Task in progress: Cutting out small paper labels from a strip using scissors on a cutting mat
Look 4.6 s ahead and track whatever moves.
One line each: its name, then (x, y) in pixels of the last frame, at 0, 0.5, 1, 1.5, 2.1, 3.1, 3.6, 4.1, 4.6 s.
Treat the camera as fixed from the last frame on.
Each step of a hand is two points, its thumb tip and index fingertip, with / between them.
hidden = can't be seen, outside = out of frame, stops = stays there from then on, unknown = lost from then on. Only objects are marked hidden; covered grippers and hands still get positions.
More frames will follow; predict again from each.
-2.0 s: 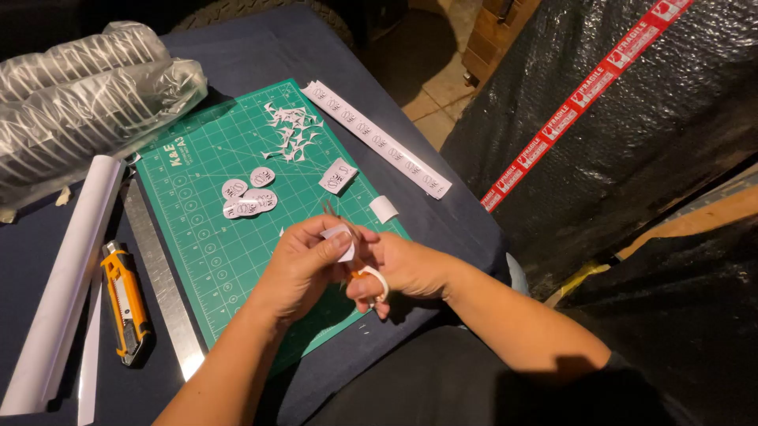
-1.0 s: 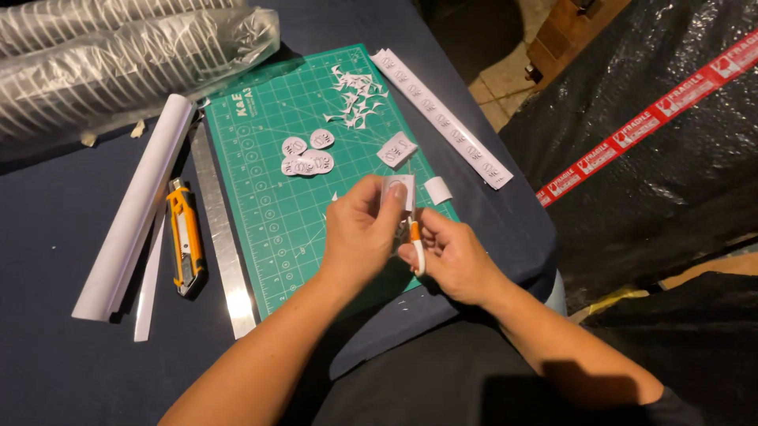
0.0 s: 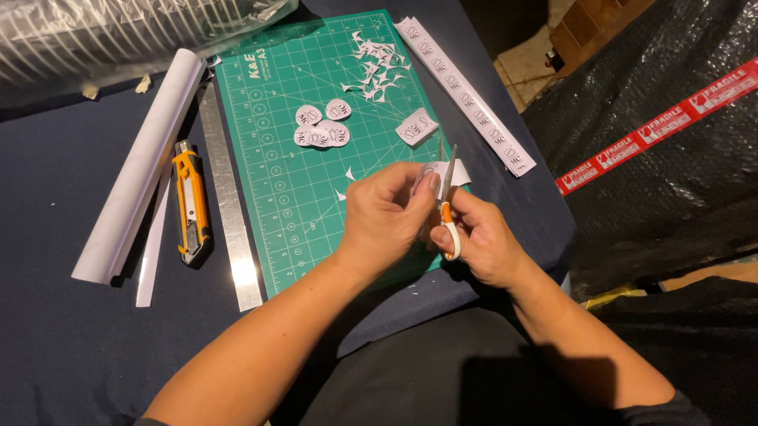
left hand: (433, 177)/(437, 180) (430, 177)/(436, 178) (430, 176)/(436, 180) (430, 175)/(434, 184) (431, 177)/(431, 187) (429, 179)/(428, 188) (431, 187)/(429, 195) stops

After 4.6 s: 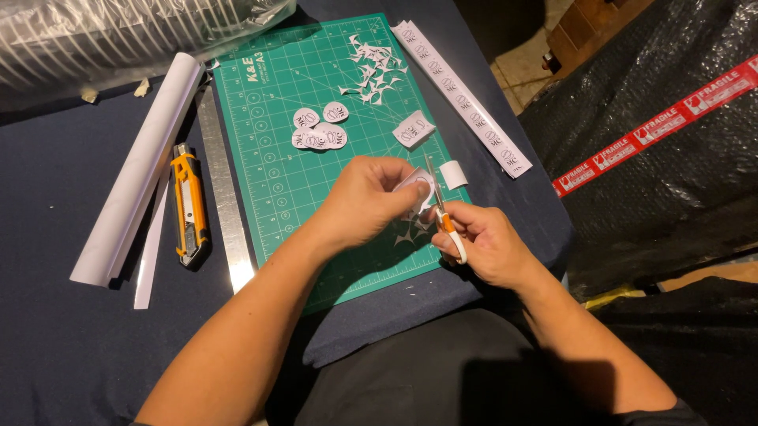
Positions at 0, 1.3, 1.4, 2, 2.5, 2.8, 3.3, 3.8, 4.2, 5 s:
left hand: (429, 193)/(428, 201) (428, 194)/(429, 202) (422, 191)/(423, 198) (429, 184)/(432, 191) (427, 182)/(432, 191) (427, 181)/(432, 190) (431, 187)/(434, 194) (425, 178)/(425, 193) (427, 186)/(431, 195) (426, 186)/(426, 198)

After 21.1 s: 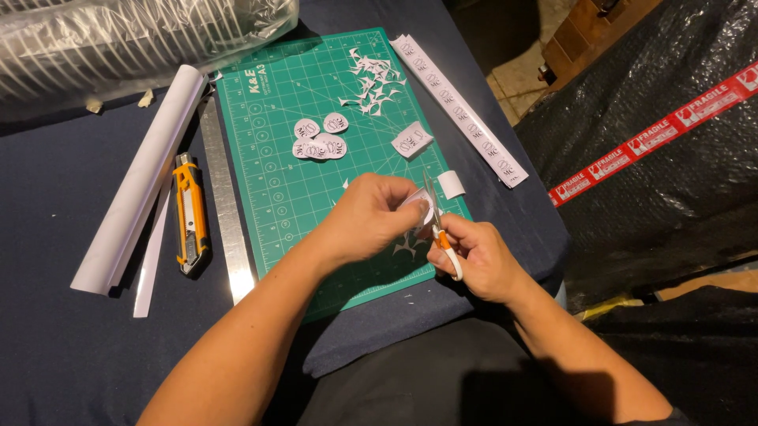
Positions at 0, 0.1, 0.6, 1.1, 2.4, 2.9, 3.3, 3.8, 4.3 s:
left hand: (425, 213)/(428, 226) (426, 211)/(429, 225) (425, 211)/(423, 228) (427, 198)/(430, 210) (425, 198)/(431, 209) (424, 199)/(426, 212) (428, 202)/(432, 216) stops

